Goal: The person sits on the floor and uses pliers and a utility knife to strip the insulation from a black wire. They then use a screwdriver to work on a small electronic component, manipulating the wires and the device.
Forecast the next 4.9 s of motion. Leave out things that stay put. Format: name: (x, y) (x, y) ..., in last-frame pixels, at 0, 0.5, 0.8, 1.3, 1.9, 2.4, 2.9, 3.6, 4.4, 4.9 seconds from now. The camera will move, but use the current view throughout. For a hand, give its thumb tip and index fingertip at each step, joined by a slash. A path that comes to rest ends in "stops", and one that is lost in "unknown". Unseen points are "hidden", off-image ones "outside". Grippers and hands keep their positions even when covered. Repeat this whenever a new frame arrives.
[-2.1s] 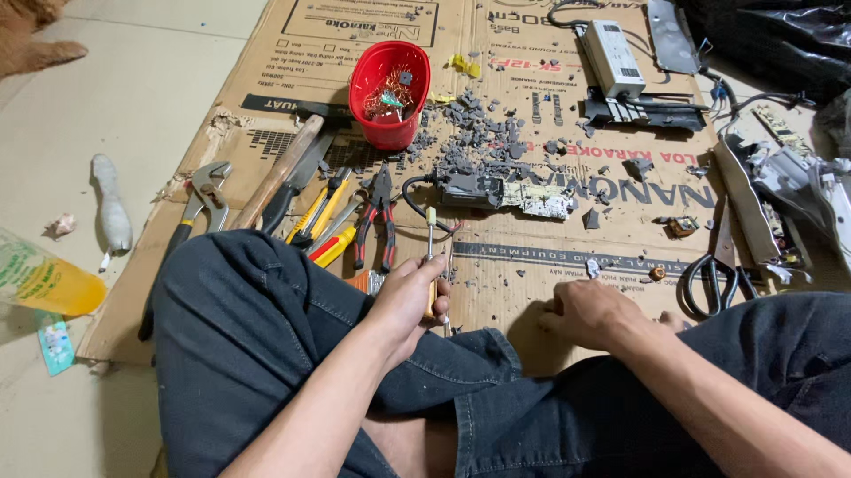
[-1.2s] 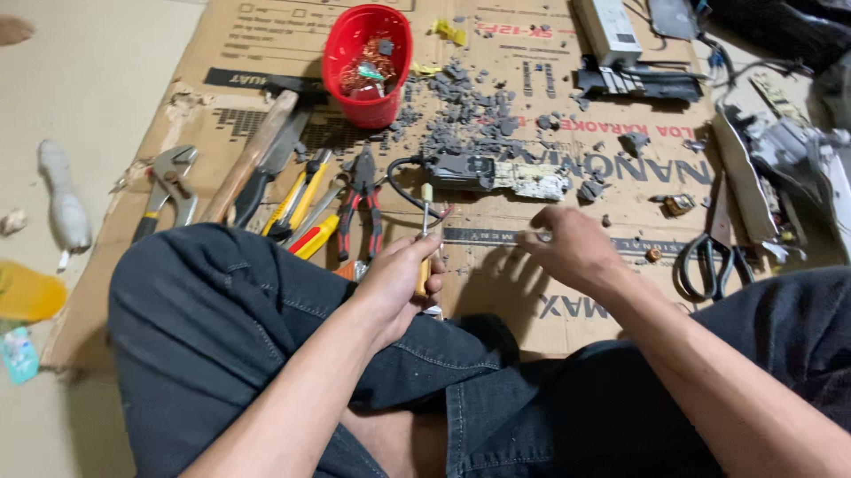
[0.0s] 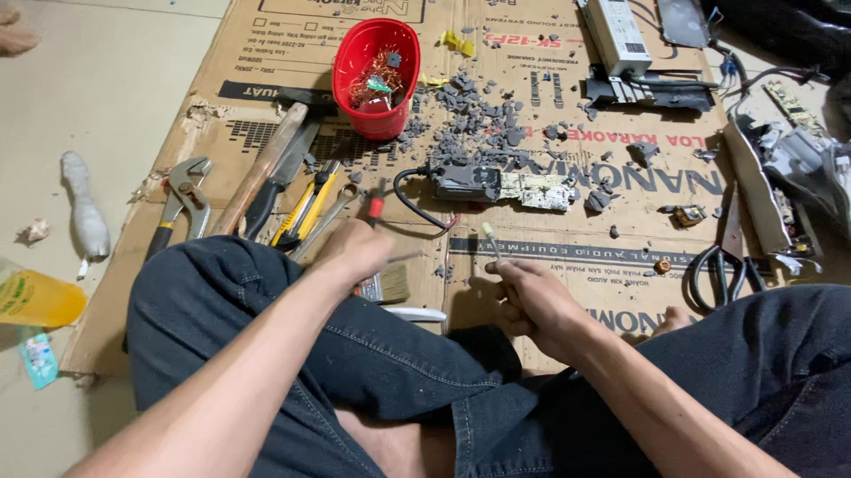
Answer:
amber-handled screwdriver: (500, 263) (502, 261) (505, 269) (510, 296) (526, 294) (535, 287) (534, 284) (532, 279) (539, 294) (544, 281)
small cream-colored electronic component: (487, 230) (489, 228) (491, 236) (493, 263) (516, 261) (509, 263) (501, 266) (521, 240) (527, 256) (537, 246)
red and black pliers: (375, 210) (472, 284) (495, 289) (483, 293) (504, 297) (505, 295) (488, 319) (504, 269) (529, 272) (529, 266)
yellow and red screwdriver: (388, 262) (341, 274) stops
left hand: (391, 260)/(381, 259) (478, 341)/(490, 305) (490, 339)/(488, 302) (490, 322)/(482, 315) (520, 328)/(515, 324) (516, 324)/(507, 327) (518, 332)/(514, 338) (486, 294)/(479, 311) (503, 297)/(504, 304) (512, 299)/(509, 291)
right hand: (501, 264)/(485, 268) (496, 266)/(509, 288) (504, 281)/(497, 289) (507, 312)/(519, 313) (520, 311)/(519, 324) (538, 289)/(559, 301) (514, 312)/(525, 336) (538, 282)/(519, 312) (523, 296)/(539, 322) (543, 291)/(548, 309)

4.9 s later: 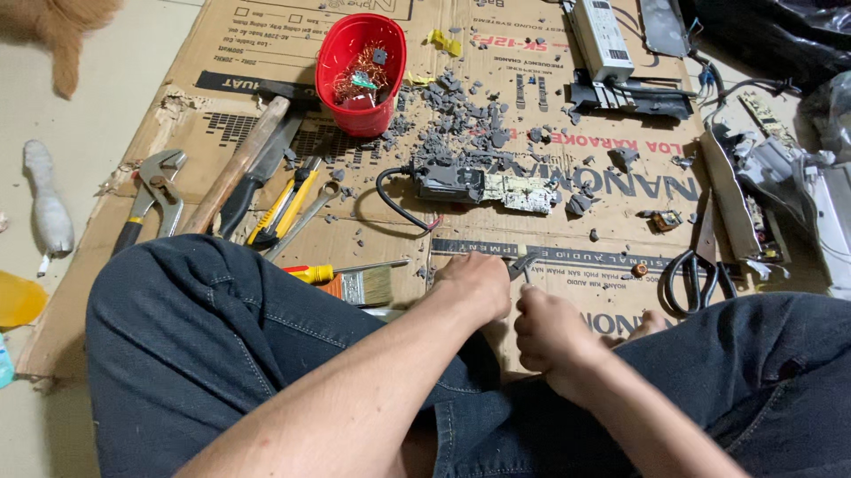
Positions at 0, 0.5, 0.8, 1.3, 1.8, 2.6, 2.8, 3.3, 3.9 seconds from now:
red and black pliers: (513, 270) (508, 272) (483, 253) (489, 276) (487, 277) (478, 267) (492, 276) (489, 267) (488, 282)
left hand: (496, 302)/(493, 294) (480, 308)/(482, 305) (490, 288)/(474, 289) (480, 309)/(465, 306) (485, 298)/(467, 297) (479, 296)/(463, 308) (482, 303)/(474, 295) (496, 294)/(482, 311) (512, 293)/(482, 325)
right hand: (526, 294)/(531, 312) (527, 289)/(532, 306) (523, 297)/(514, 311) (528, 285)/(516, 299) (528, 284)/(524, 289) (527, 280)/(531, 304) (517, 289)/(514, 310) (513, 291)/(528, 317) (522, 304)/(531, 324)

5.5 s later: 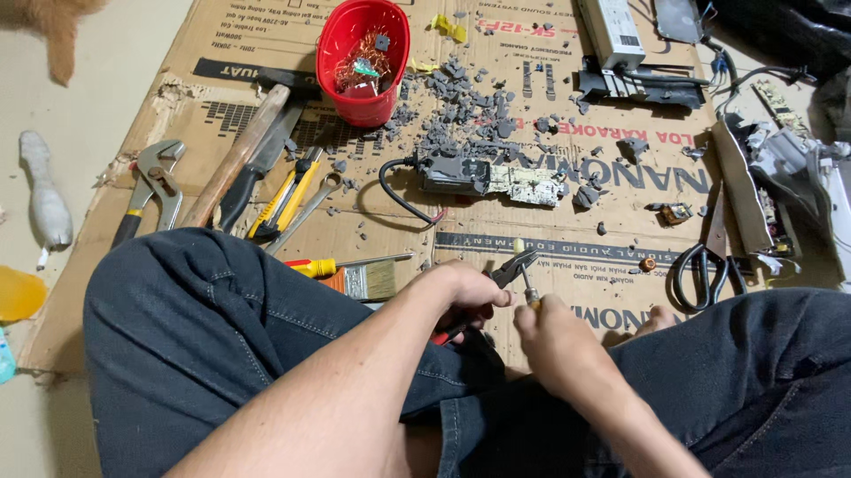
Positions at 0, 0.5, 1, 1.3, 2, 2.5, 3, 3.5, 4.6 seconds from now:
amber-handled screwdriver: (532, 296) (532, 285) (517, 288) (533, 228) (538, 244) stops
small cream-colored electronic component: (519, 247) (509, 247) (479, 218) (477, 226) (488, 249) hidden hidden hidden hidden
red and black pliers: (495, 279) (493, 277) (463, 252) (424, 230) (422, 254) (422, 254) (422, 254) (422, 254) (444, 245)
yellow and red screwdriver: (323, 267) (323, 267) (323, 267) (323, 267) (323, 267) (323, 267) (336, 198) (311, 225) (311, 225)
left hand: (515, 300)/(493, 311) (495, 290)/(482, 305) (487, 259)/(467, 290) (433, 255)/(411, 260) (345, 246)/(350, 243) (356, 283)/(339, 269) (363, 235)/(346, 219) (399, 314)/(390, 312) (390, 310)/(367, 310)
right hand: (528, 306)/(529, 323) (523, 302)/(534, 311) (499, 288)/(503, 305) (507, 253)/(534, 232) (484, 263)/(486, 255) (471, 277)/(466, 276) (473, 300)/(474, 298) (458, 318)/(459, 309) (474, 292)/(473, 284)

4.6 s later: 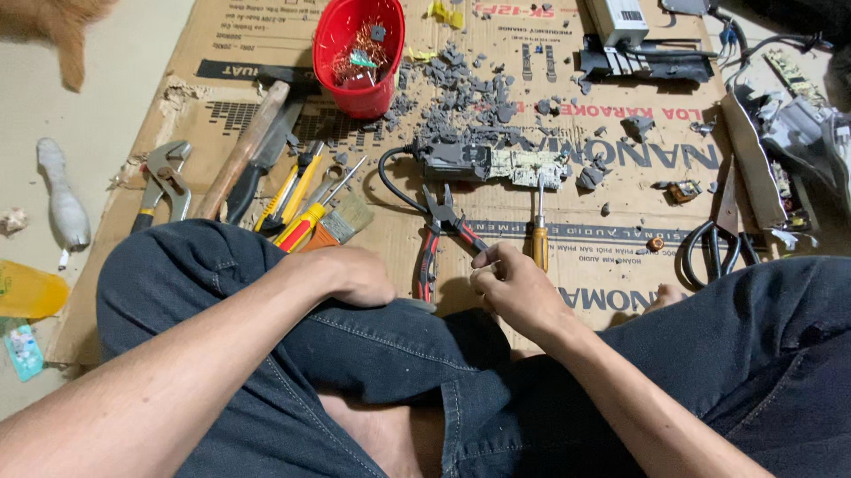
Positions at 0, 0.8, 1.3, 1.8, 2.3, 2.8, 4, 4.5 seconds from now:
small cream-colored electronic component: hidden (504, 225) (502, 232) (501, 233) (502, 233) (502, 232) (498, 238) (488, 238)
red and black pliers: (443, 231) (438, 214) stops
long yellow utility knife: (403, 303) (472, 232) (492, 228) (493, 230) (493, 231) (490, 233) (488, 235) (390, 343)
left hand: (393, 298)/(372, 300) (487, 227)/(495, 213) (482, 237)/(493, 216) (482, 241)/(492, 216) (480, 240)/(490, 220) (485, 244)/(491, 219) (479, 244)/(489, 225) (474, 246)/(484, 227)
right hand: (475, 277)/(475, 269) (515, 225)/(506, 230) (512, 230)/(507, 234) (512, 230)/(507, 234) (514, 233)/(493, 237) (514, 225)/(495, 244) (509, 227)/(487, 233) (496, 234)/(487, 243)

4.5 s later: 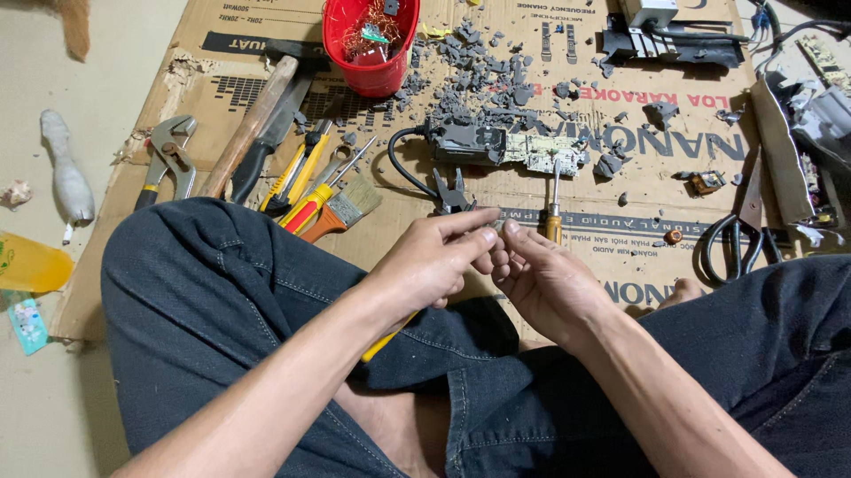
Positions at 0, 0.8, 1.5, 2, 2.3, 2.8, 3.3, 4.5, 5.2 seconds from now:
small cream-colored electronic component: (501, 226) (493, 229) (489, 231) (494, 225) (502, 222) (506, 221) (503, 237) (567, 231) (573, 227)
long yellow utility knife: (396, 329) (396, 330) (397, 340) (470, 230) (340, 307) (339, 305) (343, 301) (392, 225) (392, 225)
left hand: (487, 232)/(498, 214) (476, 232)/(484, 212) (477, 238)/(483, 222) (461, 231)/(470, 239) (457, 240)/(458, 249) (452, 244)/(459, 252) (461, 233)/(462, 240) (473, 218)/(472, 215) (546, 234)/(531, 225)
right hand: (510, 221)/(499, 230) (505, 222)/(496, 232) (497, 226)/(492, 226) (498, 229)/(498, 226) (505, 226)/(506, 220) (510, 223)/(509, 220) (508, 240)/(509, 235) (571, 231)/(577, 231) (587, 221)/(581, 220)

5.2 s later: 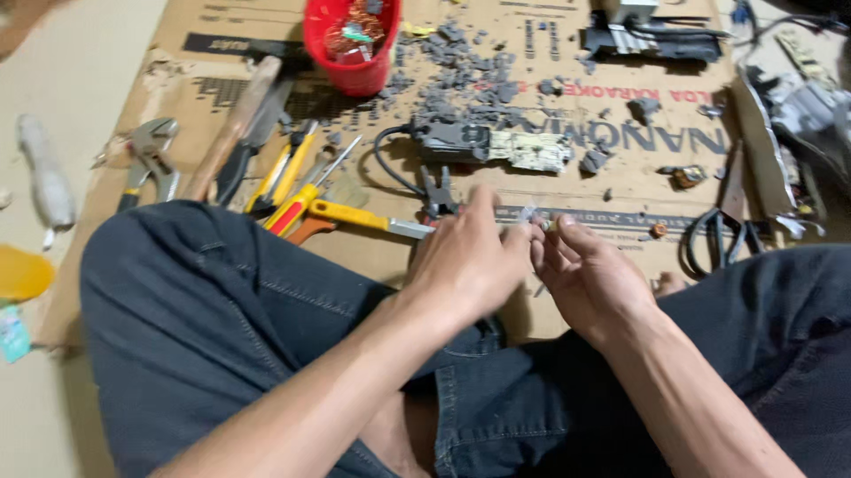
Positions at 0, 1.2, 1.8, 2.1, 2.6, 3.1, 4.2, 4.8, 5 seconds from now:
amber-handled screwdriver: (524, 216) (518, 250) (514, 254) (516, 252) (528, 250) (524, 248) (505, 248) stops
small cream-colored electronic component: (548, 224) (538, 234) (533, 235) (533, 237) (543, 229) (539, 229) (533, 227) (530, 230) (528, 233)
left hand: (517, 233)/(504, 224) (494, 261)/(497, 284) (497, 263)/(514, 265) (494, 265)/(511, 266) (511, 266)/(536, 271) (512, 263)/(537, 262) (486, 256)/(508, 266) (486, 263)/(505, 285) (489, 260)/(504, 284)
right hand: (560, 218)/(556, 217) (547, 215)/(532, 225) (545, 219)/(524, 232) (545, 218)/(524, 234) (557, 216)/(537, 230) (557, 214)/(537, 227) (549, 212)/(533, 227) (544, 215)/(532, 226) (542, 216)/(531, 228)

